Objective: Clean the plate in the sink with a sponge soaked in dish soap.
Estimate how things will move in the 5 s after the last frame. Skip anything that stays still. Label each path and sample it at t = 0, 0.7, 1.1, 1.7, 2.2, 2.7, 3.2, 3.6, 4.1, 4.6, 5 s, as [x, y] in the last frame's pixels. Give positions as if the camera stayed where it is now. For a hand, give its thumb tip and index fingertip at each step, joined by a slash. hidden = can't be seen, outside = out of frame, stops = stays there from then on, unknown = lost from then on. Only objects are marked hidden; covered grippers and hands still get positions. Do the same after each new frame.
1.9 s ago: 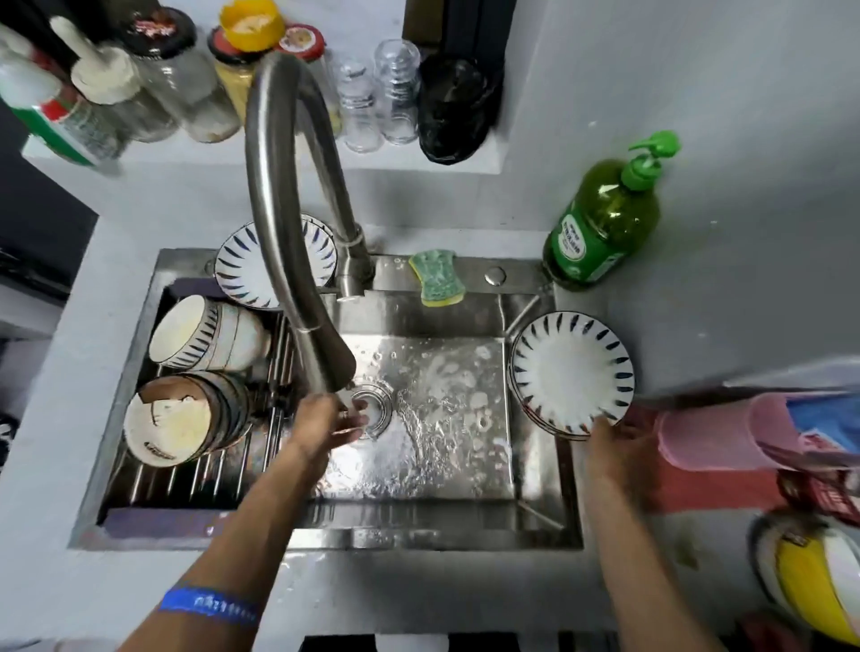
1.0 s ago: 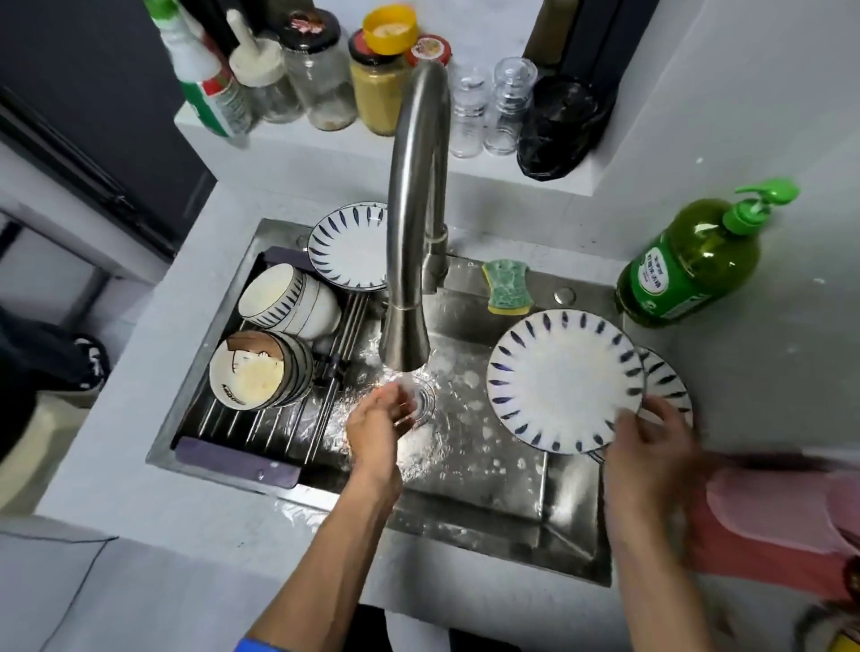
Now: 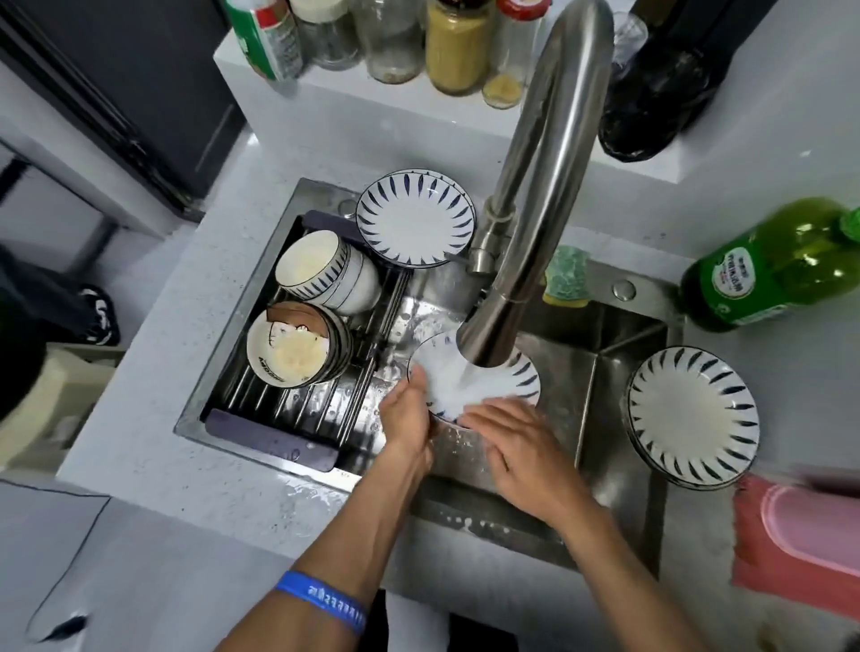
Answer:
white plate with blue striped rim: [474, 380] [455, 375] [450, 374] [443, 372] [477, 360] [463, 363] [456, 376] [472, 388] [490, 405] [472, 373] [477, 375]
left hand: [425, 370]/[439, 382] [520, 356]/[513, 333] unknown
right hand: [487, 438]/[464, 411] [485, 398]/[480, 376] unknown

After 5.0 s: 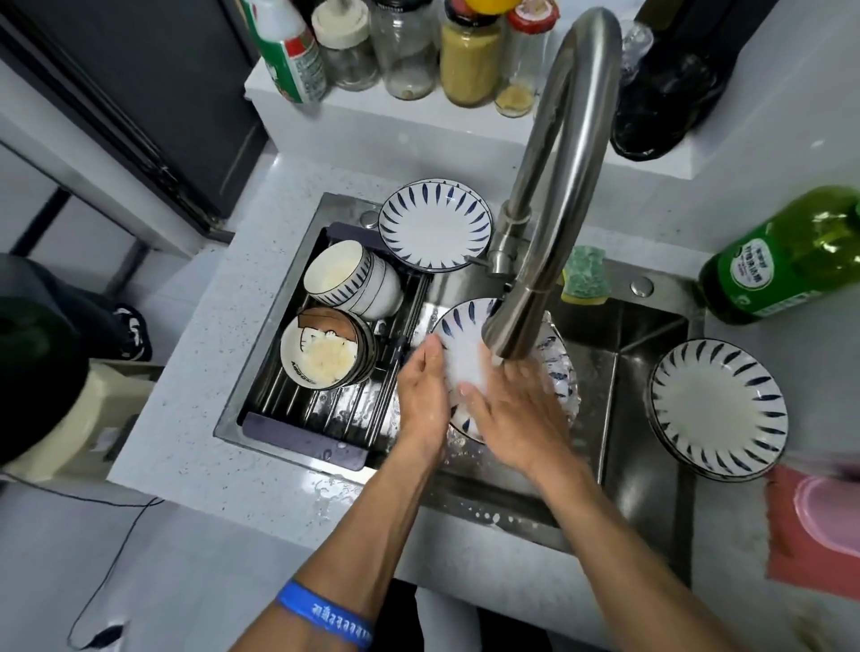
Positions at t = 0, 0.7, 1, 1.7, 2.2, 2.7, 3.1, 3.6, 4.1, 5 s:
white plate with blue striped rim: [500, 372] [517, 373] [527, 381] [453, 375] [468, 358] [456, 365] [474, 380] [438, 338] [417, 226] [439, 218]
white plate with blue striped rim: [719, 407] [719, 407] [719, 407] [719, 407] [719, 407] [719, 407] [719, 407] [719, 407] [719, 407] [735, 416]
left hand: [435, 342]/[459, 349] [494, 373]/[473, 376] [539, 329]/[542, 337] [433, 368]/[417, 346] [519, 347]/[498, 310] [424, 340]/[424, 335] [459, 429]/[477, 399] [391, 358]/[391, 327] [407, 262]/[405, 257] [493, 383]/[503, 373]
right hand: [461, 387]/[471, 345] [562, 369]/[550, 365] [571, 372]/[557, 366] [467, 379]/[455, 383] [483, 364]/[478, 355] [507, 366]/[494, 363] [505, 399]/[499, 381] [496, 370]/[495, 366] [522, 406]/[524, 387] [725, 470]/[708, 472]

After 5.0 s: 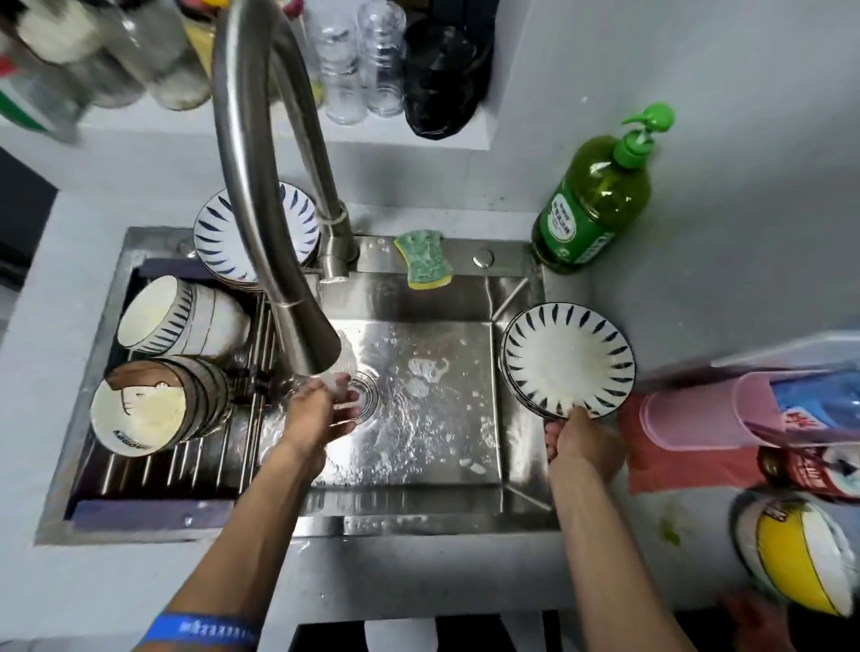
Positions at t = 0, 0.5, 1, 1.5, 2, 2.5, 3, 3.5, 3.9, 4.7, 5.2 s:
white plate with blue striped rim: [570, 362] [506, 345] [346, 357] [364, 387] [306, 367] [304, 375] [310, 366] [338, 373] [318, 370] [339, 394] [353, 368]
left hand: [347, 391]/[356, 378] [328, 392]/[339, 389] [328, 408]/[320, 386] [340, 431]/[335, 413] [299, 346]/[304, 349] [383, 345]/[367, 326] [273, 330]/[289, 334] [304, 420]/[293, 362] [258, 366]/[287, 367] [297, 384]/[292, 389] [297, 355]/[303, 358]
right hand: [571, 413]/[557, 420] [519, 408]/[506, 401] [399, 388]/[385, 388] [413, 403]/[402, 413] [331, 397]/[316, 395] [345, 373]/[341, 366] [369, 371]/[357, 358] [378, 388]/[374, 371] [315, 388]/[303, 346] [386, 357]/[374, 356] [395, 383]/[393, 370]

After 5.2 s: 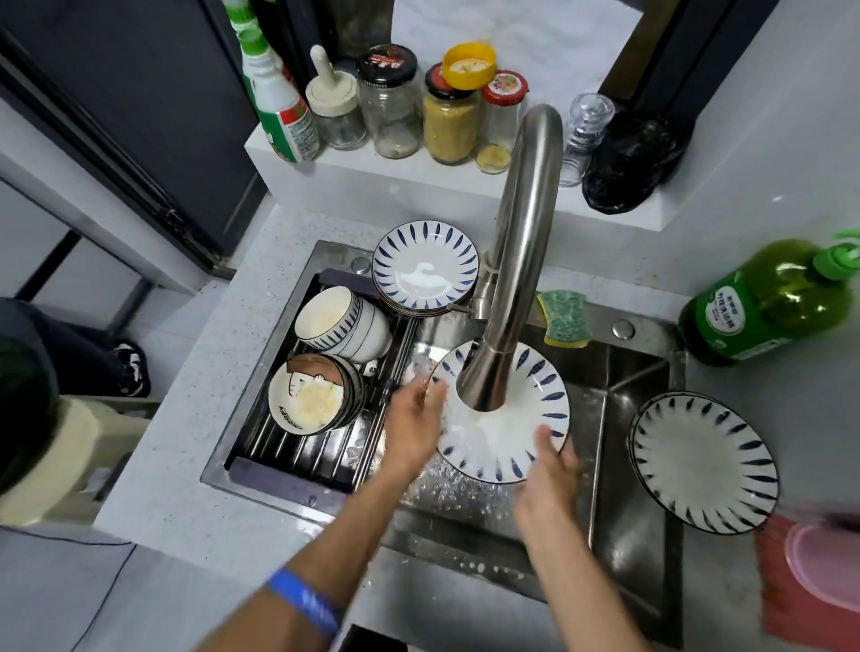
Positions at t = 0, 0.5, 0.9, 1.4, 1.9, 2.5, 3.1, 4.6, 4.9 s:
white plate with blue striped rim: [499, 410] [466, 413] [478, 433] [465, 419] [446, 409] [475, 402] [401, 270] [424, 262] [424, 262]
white plate with blue striped rim: [704, 462] [704, 462] [704, 462] [704, 462] [704, 462] [704, 462] [704, 462] [643, 432] [502, 407]
left hand: [450, 384]/[450, 387] [421, 413]/[413, 397] [423, 416]/[445, 416] [503, 413]/[505, 439] [449, 423]/[438, 398] [439, 435]/[421, 379] [381, 286]/[372, 287] [467, 434]/[477, 436] [433, 410]/[454, 413]
right hand: [525, 433]/[527, 420] [502, 424]/[510, 417] [456, 428]/[462, 414] [482, 431]/[471, 417] [500, 416]/[480, 423] [489, 425]/[485, 407] [502, 433]/[496, 424] [650, 501]/[624, 519] [526, 460]/[510, 484]

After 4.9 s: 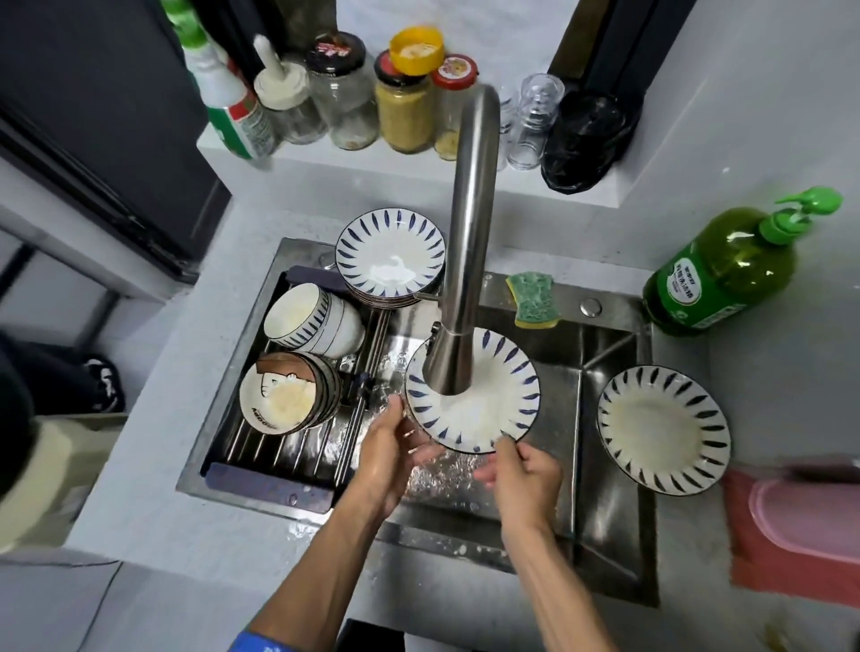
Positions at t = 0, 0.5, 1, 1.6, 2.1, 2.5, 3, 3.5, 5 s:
white plate with blue striped rim: [472, 390] [432, 408] [429, 393] [441, 420] [439, 402] [450, 408] [447, 407] [443, 416] [410, 401]
left hand: [406, 399]/[427, 400] [411, 441]/[410, 424] [409, 404]/[409, 376] [476, 384]/[467, 368] [405, 386]/[410, 373] [430, 470]/[448, 431] [380, 380]/[415, 385] [396, 391]/[404, 393] [366, 395]/[357, 372]
right hand: [499, 440]/[484, 464] [479, 429]/[474, 448] [427, 445]/[418, 420] [466, 433]/[458, 414] [483, 425]/[480, 419] [490, 424]/[485, 404] [411, 416]/[418, 379] [473, 395]/[494, 360] [414, 403]/[423, 382]

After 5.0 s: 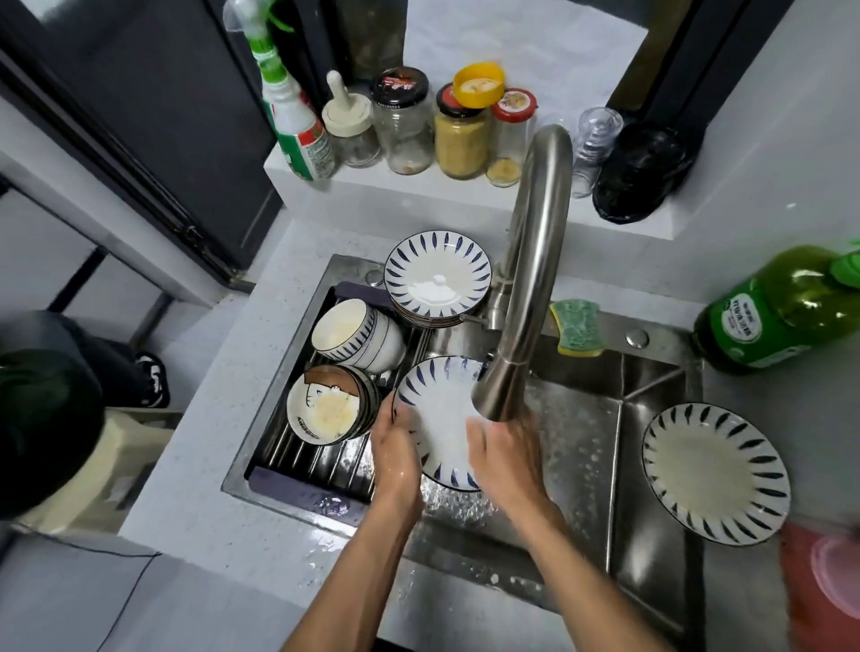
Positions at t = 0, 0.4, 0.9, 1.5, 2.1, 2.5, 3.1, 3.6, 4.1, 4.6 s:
white plate with blue striped rim: [454, 423] [471, 416] [457, 425] [424, 286] [435, 272] stops
white plate with blue striped rim: [715, 473] [715, 473] [715, 473] [715, 473] [615, 432] [508, 434] [480, 417] [484, 433] [478, 455] [463, 427]
left hand: [411, 413]/[402, 390] [470, 395]/[470, 384] [448, 414]/[434, 399] [429, 316]/[448, 299] [455, 319]/[451, 290] [438, 343]/[437, 300] [447, 441]/[438, 406] [484, 418]/[476, 404] [530, 416]/[521, 419] [435, 399]/[435, 405]
right hand: [457, 425]/[465, 404] [471, 444]/[460, 430] [503, 426]/[490, 418] [683, 502]/[649, 492] [616, 500]/[605, 495] [534, 488]/[523, 493] [521, 460]/[527, 445] [488, 465]/[479, 452] [495, 474]/[493, 451] [495, 459]/[494, 443]

